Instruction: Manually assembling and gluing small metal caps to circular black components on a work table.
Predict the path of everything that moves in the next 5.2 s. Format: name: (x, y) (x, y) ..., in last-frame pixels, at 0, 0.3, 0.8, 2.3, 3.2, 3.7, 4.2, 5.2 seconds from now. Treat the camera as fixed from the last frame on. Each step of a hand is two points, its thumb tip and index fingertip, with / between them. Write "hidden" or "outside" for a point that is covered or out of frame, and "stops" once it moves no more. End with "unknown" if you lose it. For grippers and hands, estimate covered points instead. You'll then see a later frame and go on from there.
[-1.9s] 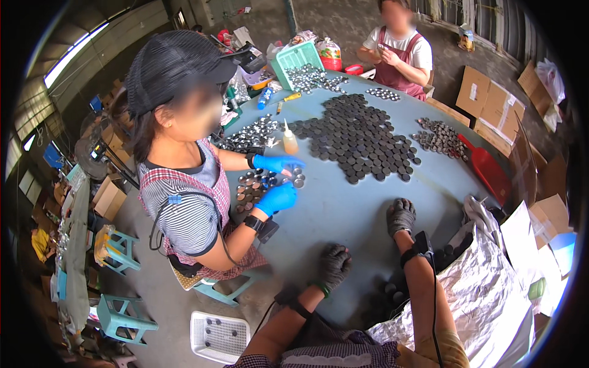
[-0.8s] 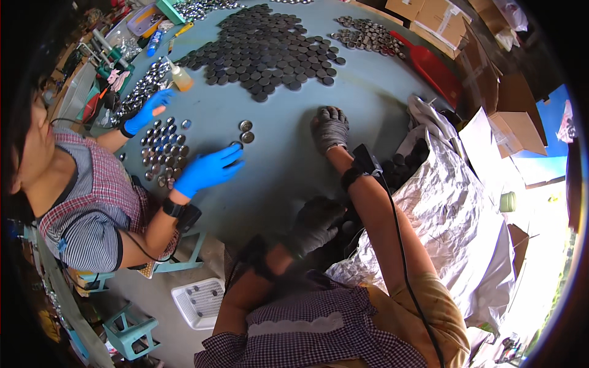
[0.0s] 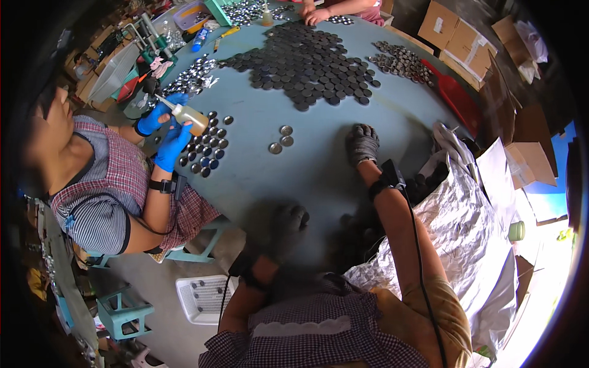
black disc: hidden (284, 219) (269, 220) (288, 141) (355, 111) stops
left hand: (303, 223)/(302, 208) (294, 222)/(290, 213) (282, 224)/(272, 210) (284, 205)/(274, 193) (344, 227)/(346, 212) (342, 215)/(341, 205) (309, 221)/(309, 204) (311, 212)/(304, 198)
right hand: (350, 134)/(355, 126) (346, 140)/(350, 132) (295, 200)/(284, 188) (291, 143)/(292, 136) (340, 166)/(342, 156) (337, 174)/(337, 163) (340, 173)/(339, 161) (319, 195)/(313, 185)

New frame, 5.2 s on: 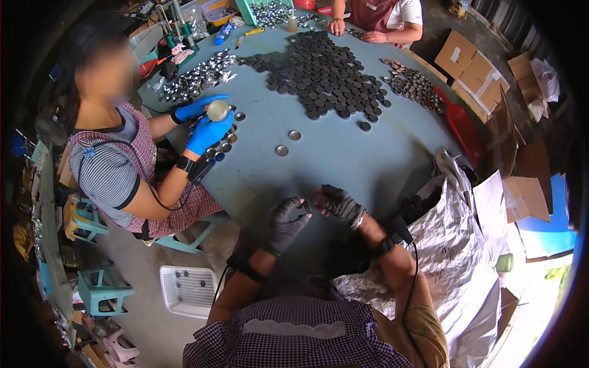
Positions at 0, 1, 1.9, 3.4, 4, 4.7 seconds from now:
black disc: (306, 207) (298, 139) (353, 125) stops
black disc: hidden hidden hidden (301, 213) (286, 150) (337, 131)
left hand: (308, 216)/(303, 202) (295, 198)/(287, 185) (322, 269)/(329, 253) (304, 223)/(300, 208) (293, 215)/(288, 205) (330, 251)/(342, 236)
right hand: (317, 201)/(313, 191) (298, 142)/(299, 140) (350, 177)/(354, 174) (310, 219)/(305, 207) (286, 156)/(288, 155) (355, 182)/(359, 177)

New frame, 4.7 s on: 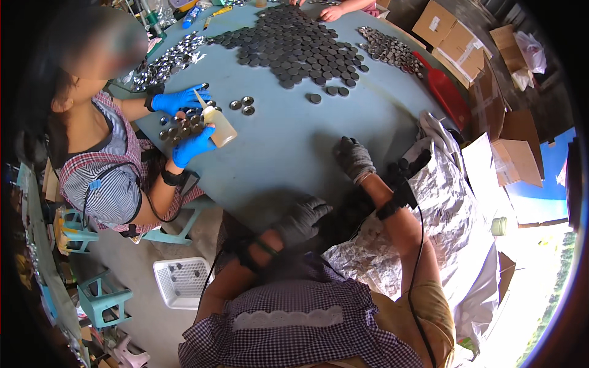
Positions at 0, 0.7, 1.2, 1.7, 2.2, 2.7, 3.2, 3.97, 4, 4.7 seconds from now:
black disc: hidden (298, 189) (291, 183) (293, 181) (254, 107) (297, 113) (304, 103) stops
left hand: (319, 222)/(330, 206) (296, 201)/(294, 182) (293, 195)/(286, 177) (294, 191)/(289, 173) (274, 182)/(268, 171) (274, 180)/(269, 171) (338, 206)/(340, 194) (305, 201)/(303, 181) (305, 201)/(301, 181) (300, 192)/(293, 176)
right hand: (338, 149)/(341, 143) (334, 140)/(331, 138) (308, 179)/(298, 166) (303, 183)/(296, 172) (254, 110)/(254, 105) (303, 121)/(299, 116) (339, 151)/(343, 146) (332, 148)/(327, 145) (327, 150)/(321, 147) (311, 180)/(304, 166)

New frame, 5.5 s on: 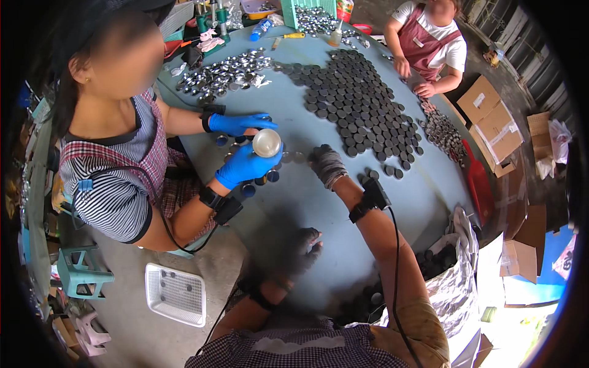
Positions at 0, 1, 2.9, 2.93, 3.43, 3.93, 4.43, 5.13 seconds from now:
black disc: (313, 157) (369, 182) stops
black disc: hidden hidden (300, 150) (300, 152) (360, 168) (365, 169) stops
black disc: hidden hidden hidden hidden hidden hidden (360, 280) (350, 273)
left hand: (321, 244)/(320, 236) (338, 310)/(349, 293) (305, 253)/(300, 239) (305, 253)/(300, 239) (306, 250)/(304, 239) (371, 294)/(379, 288) (358, 287)/(365, 271) (346, 280)/(348, 264)
right hand: (310, 160)/(312, 154) (369, 240)/(374, 227) (297, 152)/(301, 150) (297, 154)/(301, 151) (365, 184)/(368, 168) (383, 235)/(388, 223) (382, 226)/(375, 226) (351, 268)/(345, 259)

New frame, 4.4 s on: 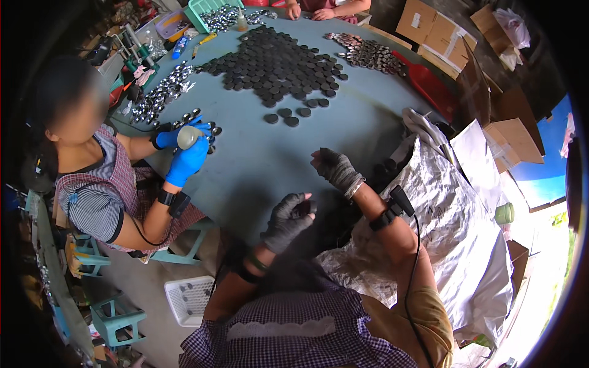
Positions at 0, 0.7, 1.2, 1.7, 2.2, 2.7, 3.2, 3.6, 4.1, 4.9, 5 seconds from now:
black disc: (305, 207) (288, 201) (291, 206) (283, 202) (283, 201) (230, 134) (242, 126) (266, 111) stops
left hand: (310, 216)/(309, 197) (291, 211)/(283, 194) (292, 213)/(287, 199) (287, 211)/(281, 198) (286, 209)/(279, 194) (252, 206)/(246, 197) (254, 204)/(250, 196) (275, 210)/(274, 199) (318, 231)/(324, 217) (287, 212)/(279, 195) (287, 211)/(278, 195)
right hand: (318, 153)/(313, 157) (291, 198)/(286, 193) (289, 204)/(291, 191) (297, 190)/(291, 178) (290, 202)/(284, 192) (231, 138)/(235, 133) (253, 131)/(250, 125) (306, 139)/(307, 123) (315, 166)/(312, 152) (297, 186)/(287, 181) (296, 190)/(289, 184)

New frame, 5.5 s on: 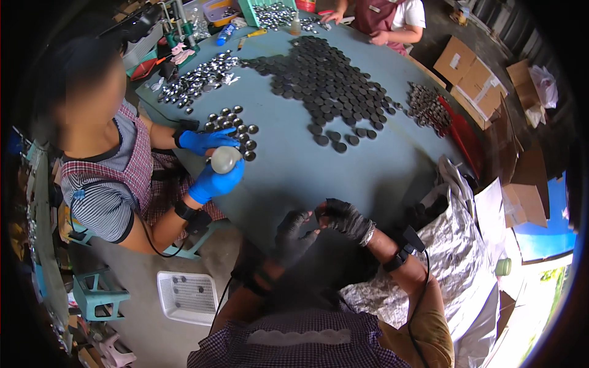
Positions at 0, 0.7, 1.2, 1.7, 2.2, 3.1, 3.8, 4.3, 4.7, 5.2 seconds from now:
black disc: (315, 221) (260, 130) (321, 143) hidden hidden hidden hidden hidden hidden hidden
left hand: (315, 229)/(310, 214) (288, 222)/(285, 215) (291, 218)/(285, 204) (340, 172)/(321, 138) (346, 140)/(322, 112) (339, 119)/(323, 94) (341, 282)/(348, 241) (221, 160)/(219, 155) (219, 162)/(216, 154) (221, 155)/(219, 147)
right hand: (321, 219)/(317, 207) (257, 135)/(261, 130) (322, 163)/(321, 146) (358, 164)/(376, 142) (347, 140)/(366, 120) (348, 114)/(367, 97) (341, 159)/(351, 148) (342, 174)/(353, 162) stops

